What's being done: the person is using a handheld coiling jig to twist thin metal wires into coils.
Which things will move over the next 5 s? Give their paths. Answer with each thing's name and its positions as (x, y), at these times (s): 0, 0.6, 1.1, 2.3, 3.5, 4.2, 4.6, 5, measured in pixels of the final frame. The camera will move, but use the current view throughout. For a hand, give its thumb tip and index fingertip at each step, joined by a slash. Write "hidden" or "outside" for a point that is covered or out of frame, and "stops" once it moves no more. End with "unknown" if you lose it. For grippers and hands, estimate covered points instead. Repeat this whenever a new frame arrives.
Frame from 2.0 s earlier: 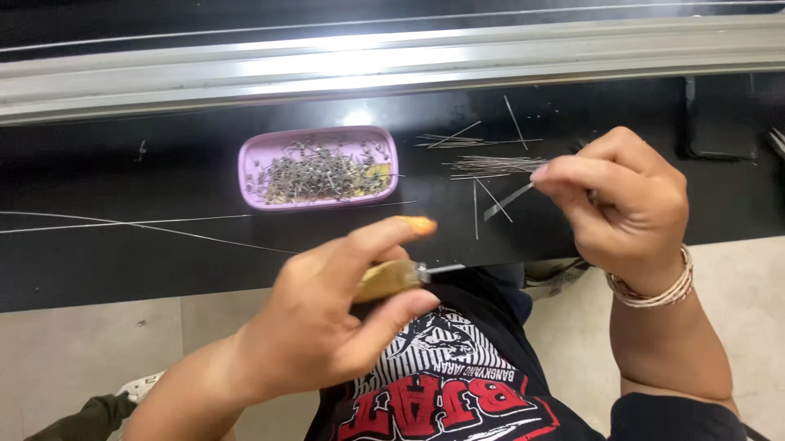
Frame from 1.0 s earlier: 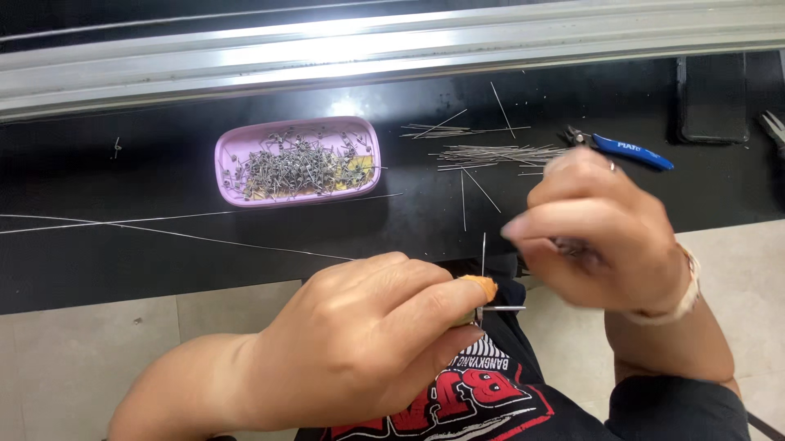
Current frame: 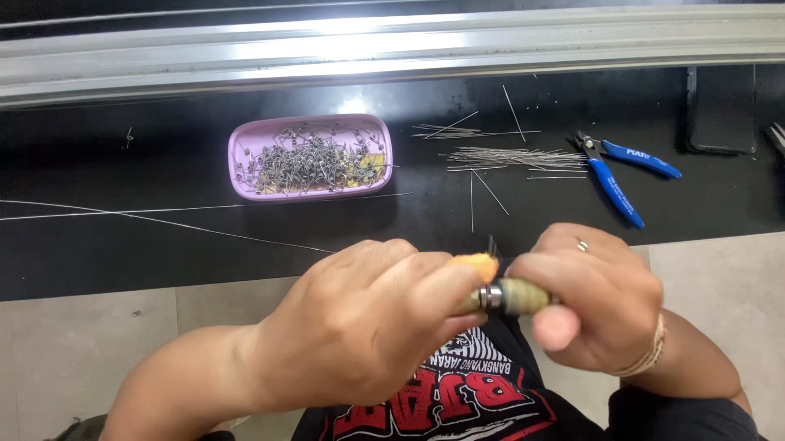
wooden-handled coiling mandrel with steel pin: (467, 301) hidden hidden (260, 203) (440, 292) (472, 324) (465, 310) (453, 309)
short wooden winding tool with metal ends: (522, 296) (517, 282) (516, 276) (548, 172) hidden (570, 247) (547, 304) (519, 304)
short thin metal wire: hidden hidden hidden hidden (511, 260) (497, 279) (477, 256) (484, 255)
left hand: (475, 315)/(476, 278) (461, 281)/(464, 268) (463, 278)/(473, 258) (264, 192)/(306, 153) (470, 321)/(478, 251) (487, 338)/(496, 303) (472, 320)/(476, 280) (469, 326)/(472, 279)
right hand: (538, 338)/(514, 280) (537, 300)/(496, 267) (547, 291)/(501, 260) (522, 161)/(522, 153) (550, 187)/(537, 214) (518, 247)/(516, 248) (544, 310)/(551, 288) (513, 320)/(526, 297)

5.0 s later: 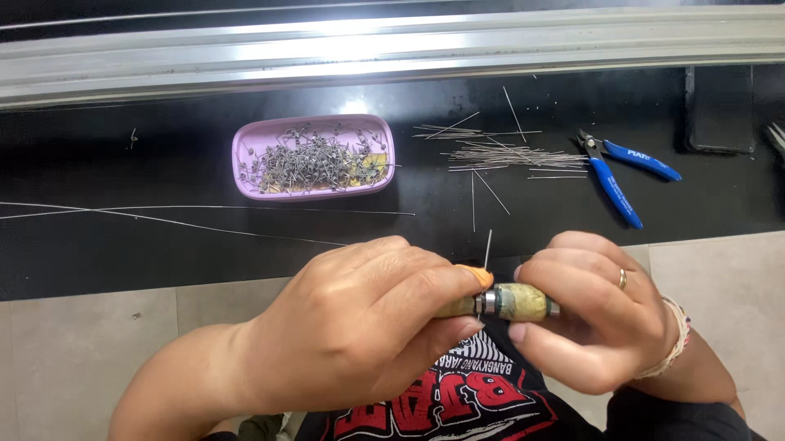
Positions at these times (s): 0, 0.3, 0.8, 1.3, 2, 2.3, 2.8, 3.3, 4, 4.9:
wooden-handled coiling mandrel with steel pin: (457, 306) hidden hidden hidden (447, 251) (302, 205) (347, 245) (457, 300) stops
short wooden winding tool with metal ends: (521, 303) (524, 285) (501, 274) (515, 272) (541, 229) (557, 171) (580, 178) (582, 209) (538, 284) (511, 298)
short thin metal wire: (487, 254) (483, 232) (487, 299) (474, 275) (454, 240) hidden hidden hidden hidden hidden
short thin metal wire: hidden hidden hidden hidden hidden hidden hidden (503, 277) (471, 249) (468, 215)
left hand: (474, 323)/(476, 277) (484, 300)/(478, 276) (462, 279)/(463, 268) (469, 275)/(472, 259) (441, 259)/(428, 245) (315, 199)/(353, 183) (374, 254)/(368, 198) (483, 331)/(496, 267) (471, 316)/(471, 274) (468, 321)/(466, 277)
right hand: (516, 319)/(528, 295) (548, 325)/(518, 273) (537, 312)/(502, 277) (542, 283)/(503, 266) (537, 239)/(530, 206) (528, 177)/(530, 154) (542, 150)/(538, 156) (547, 214)/(507, 245) (530, 284)/(545, 267) (515, 334)/(511, 277)

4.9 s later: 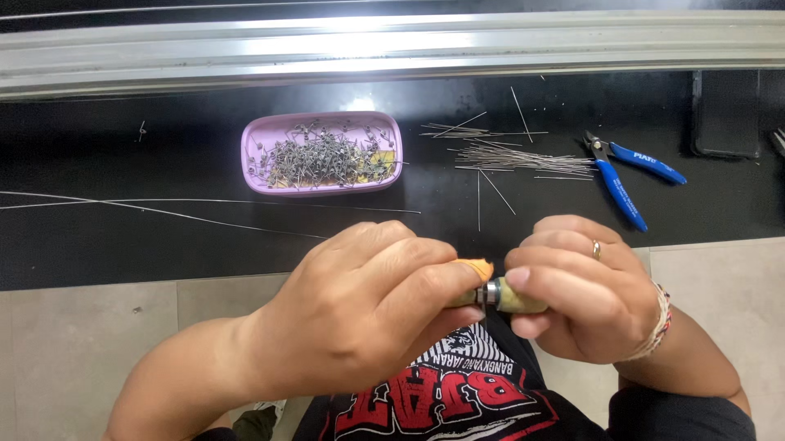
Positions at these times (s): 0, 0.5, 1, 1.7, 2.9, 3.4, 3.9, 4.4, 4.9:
wooden-handled coiling mandrel with steel pin: (464, 296) (443, 219) (298, 239) (358, 233) (349, 285) (349, 287) (344, 285) (340, 272) (361, 291)
short wooden winding tool with metal ends: (518, 295) (501, 214) (529, 216) (447, 227) hidden hidden hidden hidden (483, 252)
short thin metal wire: (479, 211) (477, 196) (343, 214) hidden hidden hidden (348, 244) (348, 220) (435, 247)
left hand: (477, 316)/(475, 272) (464, 237)/(463, 188) (330, 245)/(313, 208) (339, 230)/(347, 227) (349, 260)/(345, 234) (346, 259)/(344, 245) (354, 261)/(343, 256) (340, 246)/(339, 252) (414, 257)/(382, 275)
right hand: (522, 331)/(518, 275) (503, 238)/(499, 200) (503, 218)/(508, 202) (414, 223)/(414, 209) (379, 207)/(400, 219) (379, 207)/(396, 234) (388, 203)/(399, 225) (405, 209)/(402, 212) (432, 244)/(429, 228)

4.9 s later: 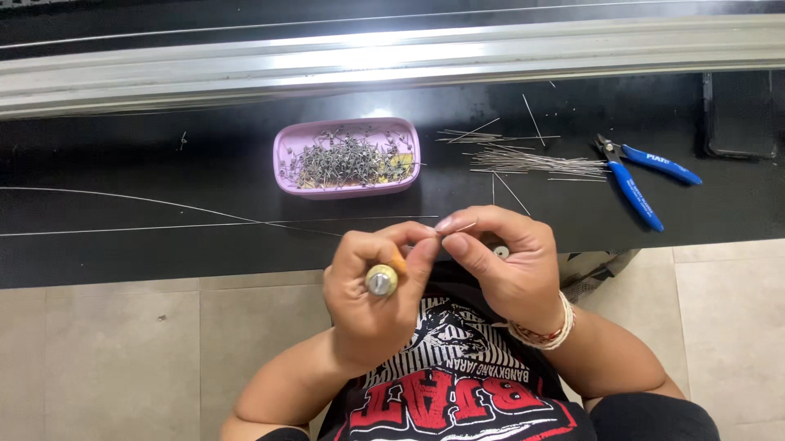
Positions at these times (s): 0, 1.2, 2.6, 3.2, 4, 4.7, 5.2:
wooden-handled coiling mandrel with steel pin: (381, 281) (459, 270) (493, 294) (495, 298) (529, 312) (508, 277) (492, 280)
short wooden winding tool with metal ends: (497, 249) hidden hidden hidden hidden (582, 281) (562, 273)
short thin metal wire: (451, 232) (539, 241) (538, 265) (543, 266) (557, 249) (525, 212) (509, 228)
left hand: (431, 249)/(401, 266) (481, 293)/(489, 250) (520, 321)/(513, 275) (524, 321)/(518, 281) (528, 313)/(529, 287) (506, 277)/(508, 256) (502, 279)/(497, 255)
right hand: (448, 241)/(445, 226) (539, 216)/(542, 213) (545, 275)/(533, 266) (545, 272)/(539, 271) (537, 275)/(537, 278) (570, 282)/(590, 272) (557, 282)/(543, 291)

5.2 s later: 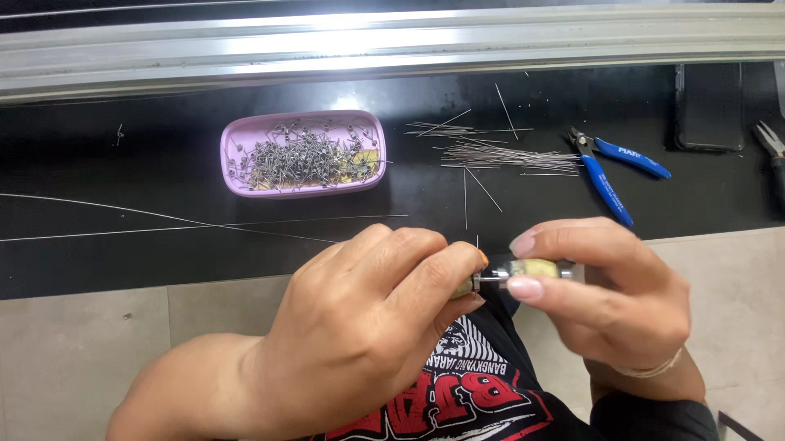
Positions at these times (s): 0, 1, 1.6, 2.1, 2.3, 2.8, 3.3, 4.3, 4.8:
wooden-handled coiling mandrel with steel pin: (464, 285) (421, 259) (454, 255) (460, 260) (460, 258) (275, 193) (320, 214) (484, 307) (463, 284)
short wooden winding tool with metal ends: (537, 271) (495, 268) (505, 257) (508, 259) (505, 255) (572, 174) (571, 176) (546, 242) (528, 288)
short thin metal wire: (477, 247) hidden (474, 273) (475, 243) (468, 246) hidden hidden hidden hidden
short thin metal wire: hidden hidden hidden hidden hidden hidden hidden (494, 257) (465, 235)
left hand: (474, 284)/(469, 258) (442, 253)/(457, 247) (448, 251)/(457, 231) (444, 259)/(455, 236) (448, 253)/(444, 238) (289, 188)/(332, 167) (343, 215)/(325, 161) (491, 321)/(496, 284) (470, 297)/(464, 258)
right hand: (532, 280)/(518, 290) (502, 303)/(493, 271) (521, 278)/(488, 256) (527, 276)/(487, 252) (511, 280)/(497, 221) (543, 182)/(547, 147) (538, 149)/(533, 153) (523, 248)/(504, 252) (517, 299)/(515, 255)

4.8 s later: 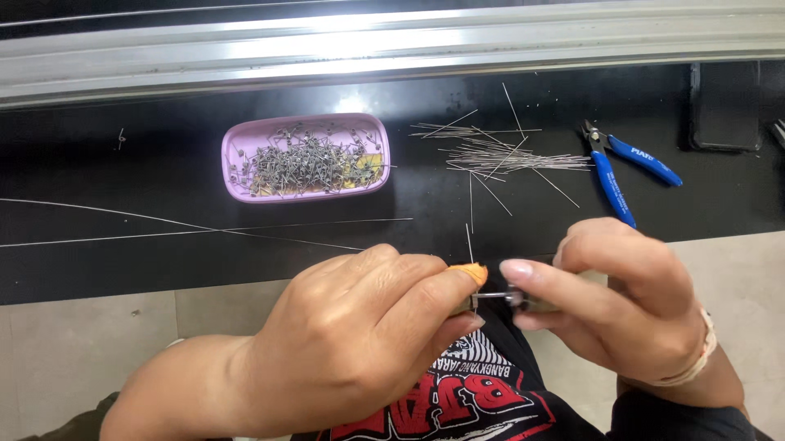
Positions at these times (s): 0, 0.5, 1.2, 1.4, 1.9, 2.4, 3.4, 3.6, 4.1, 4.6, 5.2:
wooden-handled coiling mandrel with steel pin: (467, 303) (477, 297) (427, 271) (459, 277) (461, 278) (284, 210) (384, 270) (397, 267) (407, 270) (409, 279) (417, 274)
short wooden winding tool with metal ends: (535, 301) (518, 294) (490, 269) (499, 272) (505, 270) (570, 177) (566, 175) (574, 164) (564, 163) (539, 183) (559, 184)
short thin metal wire: (470, 251) (483, 237) hidden hidden hidden hidden hidden hidden hidden hidden hidden
short thin metal wire: hidden hidden hidden hidden hidden hidden (497, 169) (500, 168) (494, 167) (478, 168) (476, 172)
left hand: (474, 317)/(468, 275) (480, 306)/(467, 278) (456, 269)/(460, 263) (454, 275)/(449, 258) (450, 273)/(448, 258) (304, 207)/(333, 191) (416, 279)/(410, 217) (427, 281)/(424, 216) (441, 290)/(422, 219) (439, 297)/(426, 233) (448, 291)/(437, 225)
right hand: (523, 312)/(521, 268) (537, 329)/(509, 277) (523, 301)/(493, 281) (523, 291)/(491, 268) (526, 294)/(495, 246) (542, 179)/(546, 145) (522, 154)/(517, 158) (528, 152)/(525, 157) (524, 152)/(520, 155) (501, 167)/(498, 162) (503, 157)/(501, 158)

